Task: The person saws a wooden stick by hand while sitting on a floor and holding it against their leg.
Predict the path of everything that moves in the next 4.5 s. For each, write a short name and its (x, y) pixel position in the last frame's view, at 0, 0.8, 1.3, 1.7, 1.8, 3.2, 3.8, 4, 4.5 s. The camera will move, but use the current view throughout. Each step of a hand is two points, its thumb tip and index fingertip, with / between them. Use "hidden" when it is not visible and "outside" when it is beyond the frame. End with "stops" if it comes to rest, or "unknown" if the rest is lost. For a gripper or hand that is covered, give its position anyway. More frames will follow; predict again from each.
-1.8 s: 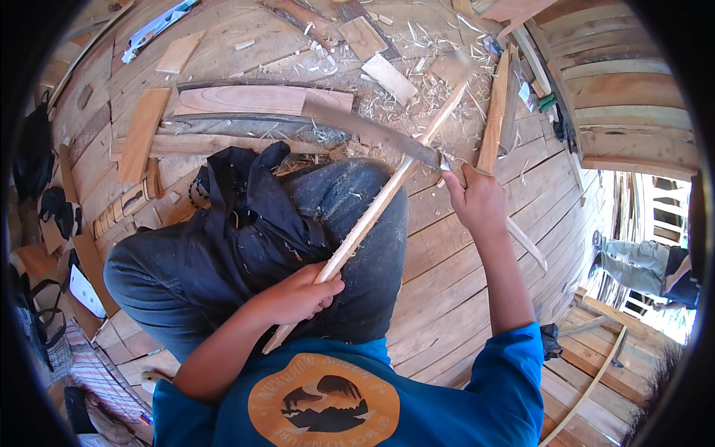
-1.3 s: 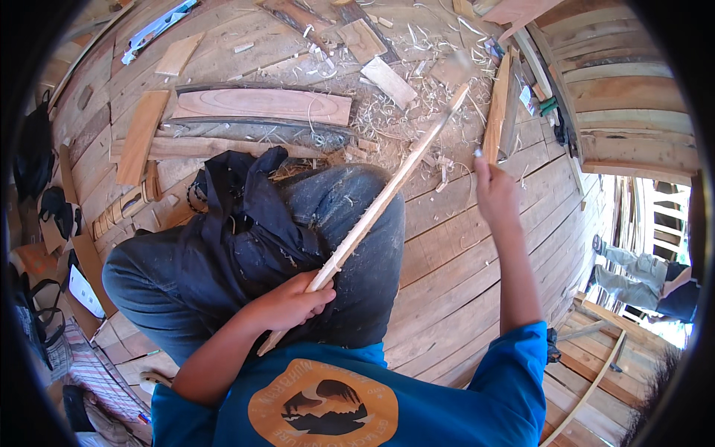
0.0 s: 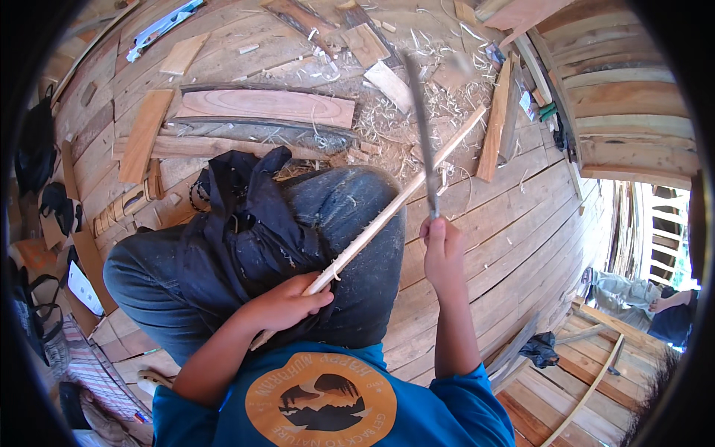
long-handled hand saw: (432, 206) (406, 216) (435, 197) (448, 188) (427, 201) (409, 194) (432, 213) (451, 198) (428, 204)
long pale wooden slat: (372, 230) (373, 238) (373, 236) (373, 236) (373, 236) (348, 239) (373, 222) stops
left hand: (332, 298)/(329, 297) (339, 296)/(329, 293) (339, 295)/(337, 291) (339, 296)/(338, 290) (339, 296)/(338, 289) (307, 319)/(315, 309) (316, 287)/(312, 276) (318, 287)/(310, 279) (315, 288)/(303, 282)
right hand: (436, 218)/(424, 235) (417, 231)/(446, 238) (435, 216)/(459, 226) (447, 206)/(467, 217) (427, 222)/(450, 228) (411, 207)/(403, 234) (441, 226)/(426, 253) (455, 212)/(441, 232) (434, 215)/(434, 237)

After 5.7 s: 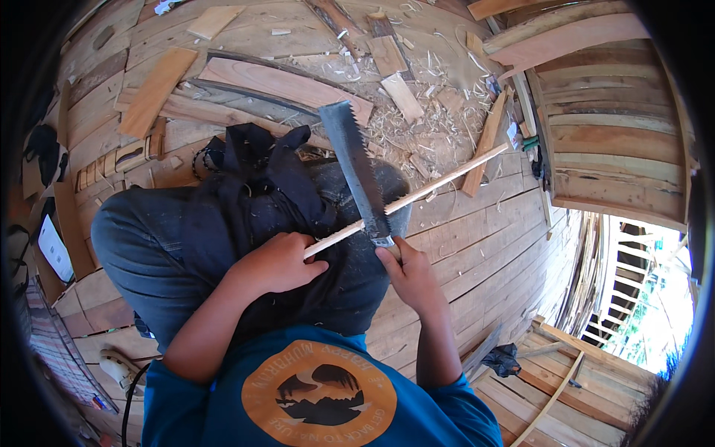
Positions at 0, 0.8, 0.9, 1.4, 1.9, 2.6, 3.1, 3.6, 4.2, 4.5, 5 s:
long-handled hand saw: (380, 234) (346, 252) (348, 252) (367, 254) (384, 244) (368, 254) (409, 226) (381, 250) (400, 246) (453, 228) (426, 230)
long pale wooden slat: (385, 211) (377, 217) (376, 217) (378, 219) (380, 224) stops
left hand: (326, 268)/(309, 264) (324, 281)/(318, 280) (324, 281)/(318, 282) (325, 278)/(325, 269) (327, 282)/(319, 277) (324, 284)/(310, 279) (323, 285)/(308, 279) (311, 292)/(302, 270) (307, 293)/(301, 270) (311, 292)/(304, 271) (317, 290)/(305, 273)
right hand: (384, 250)/(389, 246) (349, 269)/(364, 264) (348, 268)/(364, 267) (374, 267)/(399, 266) (389, 257)/(406, 267) (379, 263)/(402, 266) (407, 245)/(427, 248) (395, 260)/(417, 262) (403, 257)/(420, 262) (443, 238)/(449, 251) (432, 246)/(435, 248)

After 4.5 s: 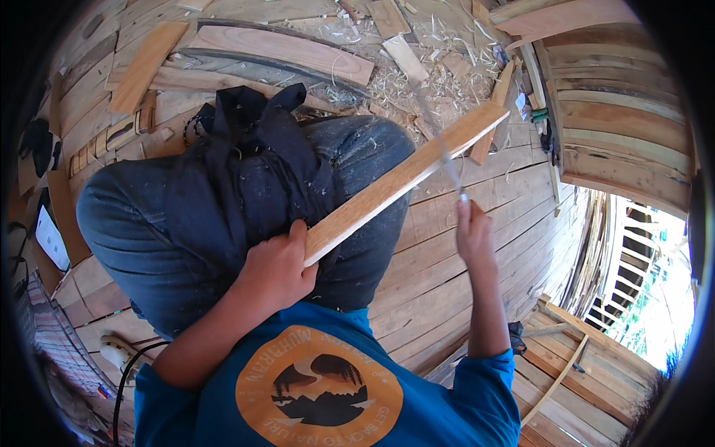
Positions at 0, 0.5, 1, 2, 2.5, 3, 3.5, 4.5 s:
long-handled hand saw: (460, 192) (432, 194) (446, 182) (476, 164) (437, 189) (484, 159) (442, 207) (491, 201)
long pale wooden slat: (382, 193) (380, 191) (375, 193) (375, 184) (337, 102) (332, 27) (236, 187) (400, 194)
left hand: (306, 262)/(298, 239) (312, 259)/(299, 241) (318, 259)/(303, 246) (322, 251)/(315, 251) (347, 165)/(361, 194) (421, 116)/(436, 136) (315, 299)/(341, 231) (334, 213)/(312, 193)
right hand: (450, 203)/(456, 217) (438, 211)/(441, 214) (454, 197)/(456, 204) (461, 173)/(464, 186) (409, 192)/(400, 202) (454, 180)/(436, 163) (409, 242)/(401, 224) (494, 216)/(456, 228)

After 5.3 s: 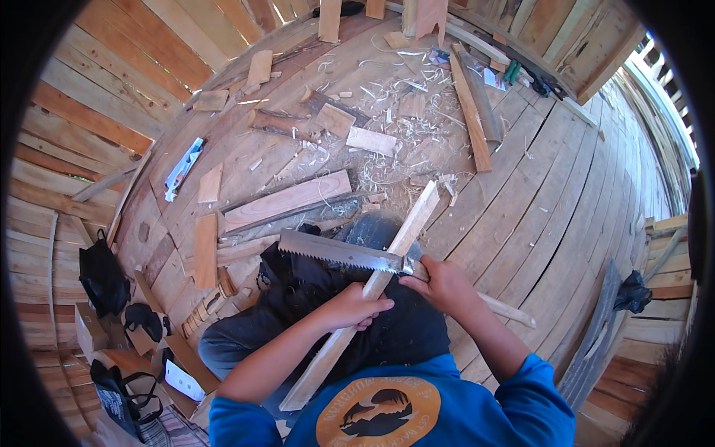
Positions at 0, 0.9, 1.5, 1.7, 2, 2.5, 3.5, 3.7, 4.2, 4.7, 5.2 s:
long-handled hand saw: (400, 265) (416, 251) (425, 245) (405, 265) (431, 240) (428, 235) (447, 220) (407, 253) (412, 237) (475, 198) (431, 233)
left hand: (391, 305)/(382, 305) (397, 304)/(386, 309) (398, 300)/(390, 305) (398, 302)/(390, 305) (400, 300)/(392, 298) (399, 304)/(391, 302) (397, 308)/(388, 303) (395, 308)/(386, 303) (395, 308)/(388, 303) (398, 311)/(387, 303) (383, 326)/(372, 303)
right hand: (405, 280)/(427, 273) (435, 263)/(440, 262) (445, 252)/(451, 252) (429, 274)/(435, 271) (448, 247)/(452, 245) (444, 243)/(448, 241) (459, 229)/(464, 228) (426, 260)/(432, 257) (431, 249)/(437, 246) (482, 209)/(492, 214) (426, 241)/(445, 249)

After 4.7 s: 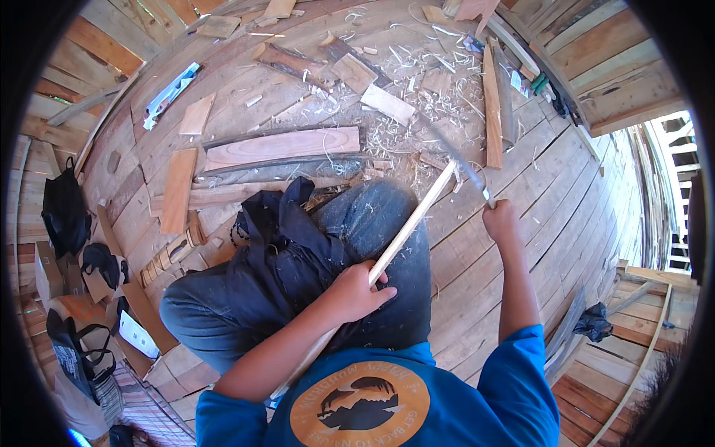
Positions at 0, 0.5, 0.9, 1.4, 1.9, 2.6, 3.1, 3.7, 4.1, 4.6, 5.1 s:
long-handled hand saw: (484, 191) (443, 217) (411, 260) (458, 224) (446, 247) (411, 272) (453, 228) (460, 215) (453, 210) (474, 204) (471, 195)
left hand: (394, 293)/(381, 281) (377, 307)/(365, 279) (375, 291)/(362, 275) (375, 292)/(361, 278) (377, 290)/(363, 269) (376, 292)/(364, 271) (378, 290)/(366, 274) (380, 281)/(367, 267) (377, 282)/(364, 268) (375, 288)/(366, 272) (377, 288)/(372, 277)
right hand: (489, 205)/(496, 212) (437, 225)/(452, 237) (428, 269)/(434, 268) (468, 238)/(474, 241) (461, 252)/(465, 253) (436, 272)/(440, 269) (463, 237)/(466, 238) (465, 224)/(469, 225) (461, 223)/(467, 224) (462, 208)/(468, 224) (470, 202)/(467, 212)

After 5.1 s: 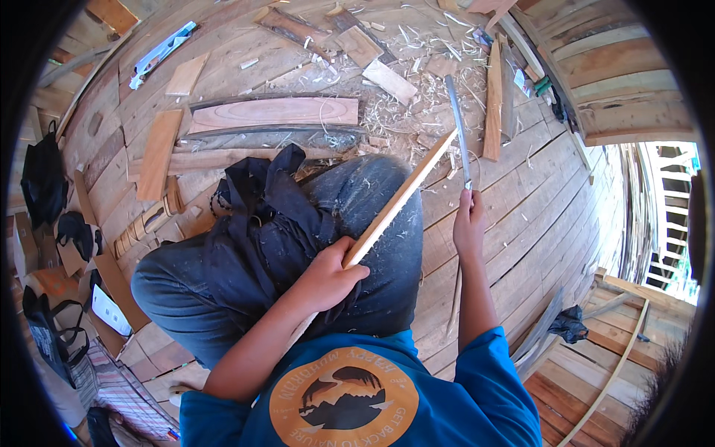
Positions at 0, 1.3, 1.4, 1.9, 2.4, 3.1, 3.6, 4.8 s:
long-handled hand saw: (467, 183) (434, 185) (427, 193) (414, 201) (426, 178) (416, 182) (413, 191) (465, 151)
long pale wooden slat: (359, 251) (352, 248) (352, 251) (353, 251) (352, 251) (346, 249) (341, 252) (338, 252)
left hand: (367, 270)/(361, 258) (353, 267)/(340, 243) (352, 269)/(341, 246) (351, 268)/(341, 245) (350, 271)/(343, 247) (347, 262)/(348, 247) (342, 277)/(346, 260) (333, 280)/(347, 262)
right hand: (466, 190)/(461, 200) (434, 196)/(451, 200) (423, 209)/(440, 212) (419, 206)/(435, 202) (428, 186)/(441, 196) (419, 192)/(444, 194) (419, 200)/(437, 208) (460, 161)/(476, 179)

